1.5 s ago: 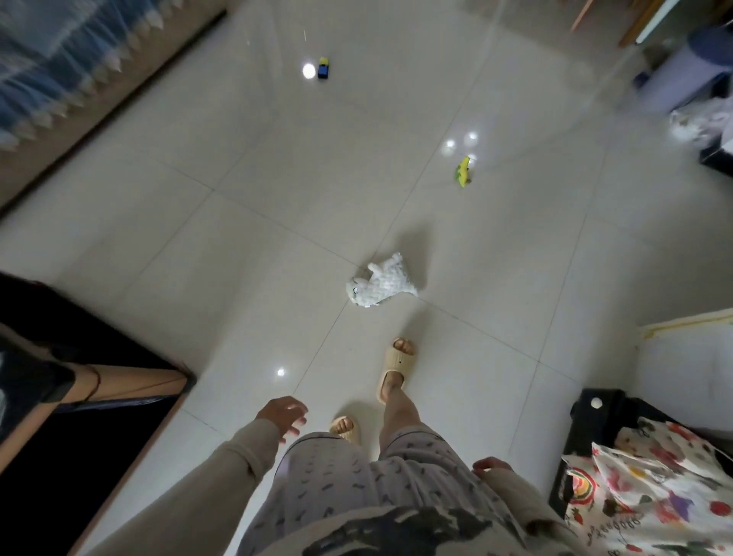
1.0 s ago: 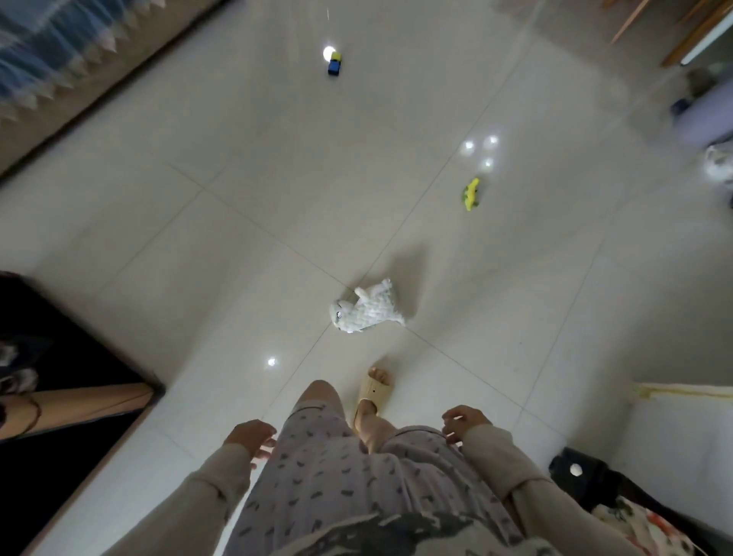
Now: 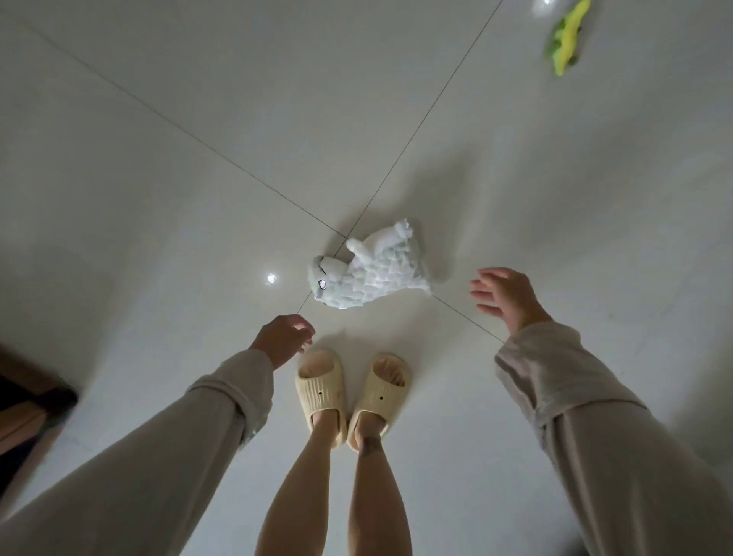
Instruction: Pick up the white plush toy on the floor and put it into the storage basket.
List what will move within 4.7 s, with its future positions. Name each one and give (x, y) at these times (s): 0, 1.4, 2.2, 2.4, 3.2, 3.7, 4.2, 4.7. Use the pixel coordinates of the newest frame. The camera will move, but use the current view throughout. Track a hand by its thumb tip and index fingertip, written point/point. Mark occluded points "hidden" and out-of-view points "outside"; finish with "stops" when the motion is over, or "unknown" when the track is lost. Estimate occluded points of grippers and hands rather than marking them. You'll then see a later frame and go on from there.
white plush toy: (371, 269) outside hidden hidden hidden hidden hidden hidden
left hand: (308, 334)/(316, 338) outside/(56, 555) unknown
right hand: (480, 276)/(472, 274) outside unknown

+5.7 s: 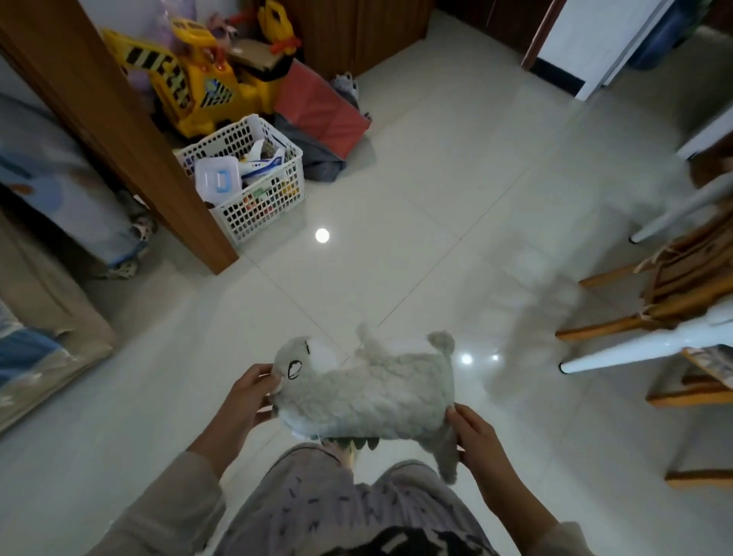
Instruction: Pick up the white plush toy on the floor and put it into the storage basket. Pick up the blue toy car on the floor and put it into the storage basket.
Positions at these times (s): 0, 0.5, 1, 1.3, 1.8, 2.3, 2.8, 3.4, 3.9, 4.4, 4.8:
white plush toy: (368, 395) (386, 238) (337, 162) (305, 133) (260, 69) (241, 108) (233, 169) (222, 176) stops
left hand: (280, 375)/(287, 375) (312, 223)/(316, 224) (279, 178)/(283, 179) (254, 158)/(258, 157) (210, 83)/(213, 86) (205, 119)/(207, 126) (201, 185)/(200, 187) (221, 189)/(223, 194) (231, 161)/(238, 157) (198, 125)/(206, 120) (269, 159)/(267, 154)
right hand: (449, 408)/(435, 410) (456, 252)/(445, 256) (388, 145)/(384, 156) (349, 113)/(347, 117) (305, 62)/(301, 66) (277, 99)/(277, 102) (258, 159)/(257, 163) (267, 161)/(270, 167) (295, 126)/(291, 128) (277, 83)/(274, 80) (277, 95)/(279, 95)

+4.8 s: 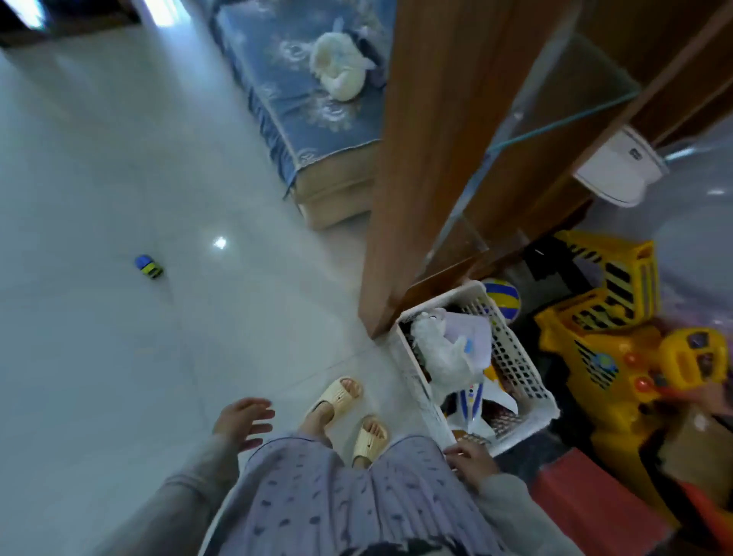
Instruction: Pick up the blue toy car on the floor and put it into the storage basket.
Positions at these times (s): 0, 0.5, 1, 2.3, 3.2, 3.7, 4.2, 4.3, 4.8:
blue and yellow toy car: (149, 267) (149, 267) (149, 267) (149, 267) (149, 267) (148, 266) (124, 247) (105, 230) outside
left hand: (262, 408)/(272, 407) outside (77, 463)/(88, 452) outside (19, 258)/(27, 255) (91, 287)/(96, 285) (56, 283)/(65, 283) (39, 275)/(49, 277) outside
right hand: (445, 460)/(443, 464) (340, 379)/(335, 378) (260, 349)/(257, 352) (54, 193)/(52, 197) (87, 212)/(93, 218) (137, 271)/(154, 259) (112, 251)/(124, 245) (94, 231)/(105, 226) outside

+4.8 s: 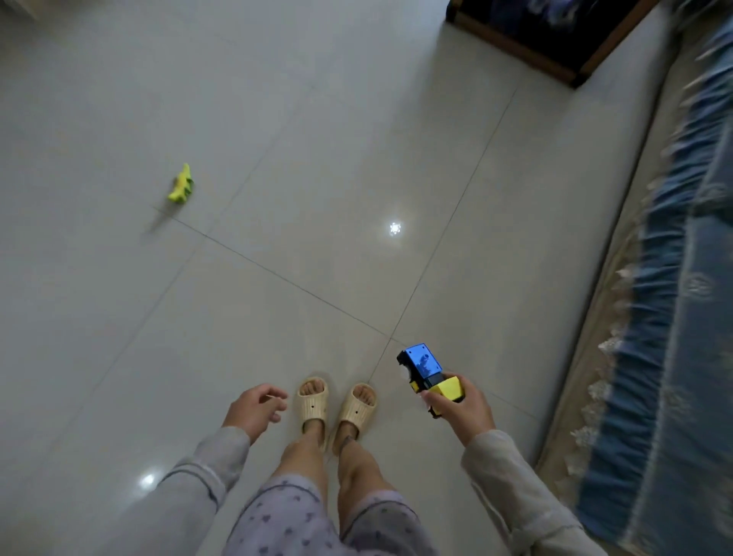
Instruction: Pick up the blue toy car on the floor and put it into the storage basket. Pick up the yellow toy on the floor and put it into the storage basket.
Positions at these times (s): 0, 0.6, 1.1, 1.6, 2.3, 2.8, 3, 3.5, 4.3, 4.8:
blue and yellow toy car: (431, 376) (408, 385) (326, 248) (306, 173) (161, 29) (152, 29) (149, 40) (199, 121) (189, 125) (112, 12)
yellow-green toy dinosaur: (182, 185) (182, 185) (182, 185) (182, 185) (182, 185) (182, 185) (182, 185) (182, 185) (125, 156) outside
left hand: (278, 406)/(287, 403) (207, 470)/(219, 463) (137, 403)/(147, 397) (64, 206)/(71, 199) (51, 195)/(58, 195) outside outside/(6, 90) (142, 152)/(146, 161) (132, 157)/(122, 163) outside
right hand: (424, 399)/(432, 383) (406, 410)/(416, 399) (322, 263)/(332, 253) (294, 179)/(311, 183) (150, 24)/(165, 25) (134, 22)/(156, 29) (134, 35)/(150, 37) (190, 120)/(199, 119) (184, 126)/(186, 120) (97, 7)/(110, 5)

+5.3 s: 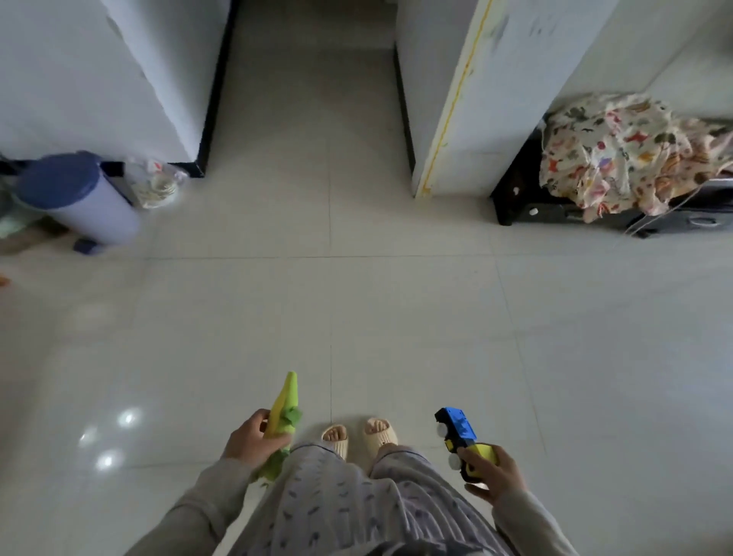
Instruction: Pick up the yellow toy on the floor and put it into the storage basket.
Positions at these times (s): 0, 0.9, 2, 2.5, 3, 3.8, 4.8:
blue and yellow toy car: (464, 441) (309, 473) outside outside outside hidden hidden
yellow-green toy dinosaur: (282, 422) outside outside outside hidden hidden hidden
left hand: (296, 435)/(280, 424) outside outside outside unknown
right hand: (457, 458)/(469, 457) (330, 470)/(324, 470) outside outside outside unknown

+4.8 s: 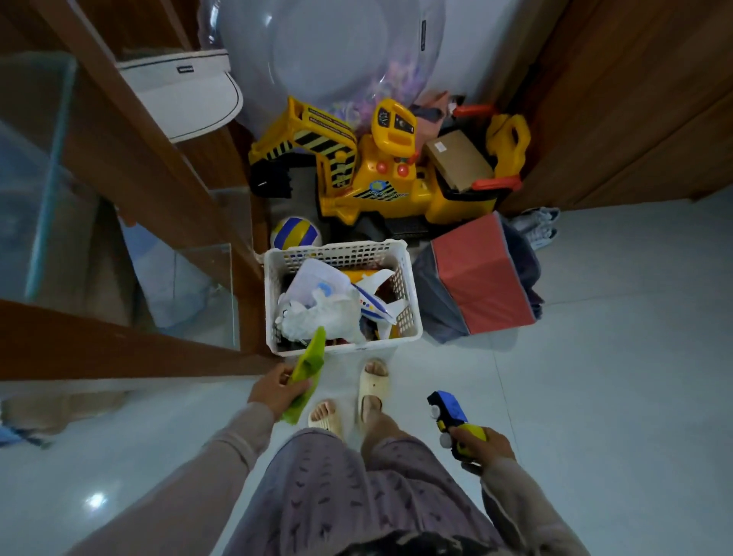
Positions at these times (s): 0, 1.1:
blue and yellow toy car: (456, 423) (372, 320)
yellow-green toy dinosaur: (305, 374) (335, 335)
left hand: (310, 386)/(299, 380) (321, 338)/(321, 332)
right hand: (451, 437)/(460, 443) (372, 327)/(379, 331)

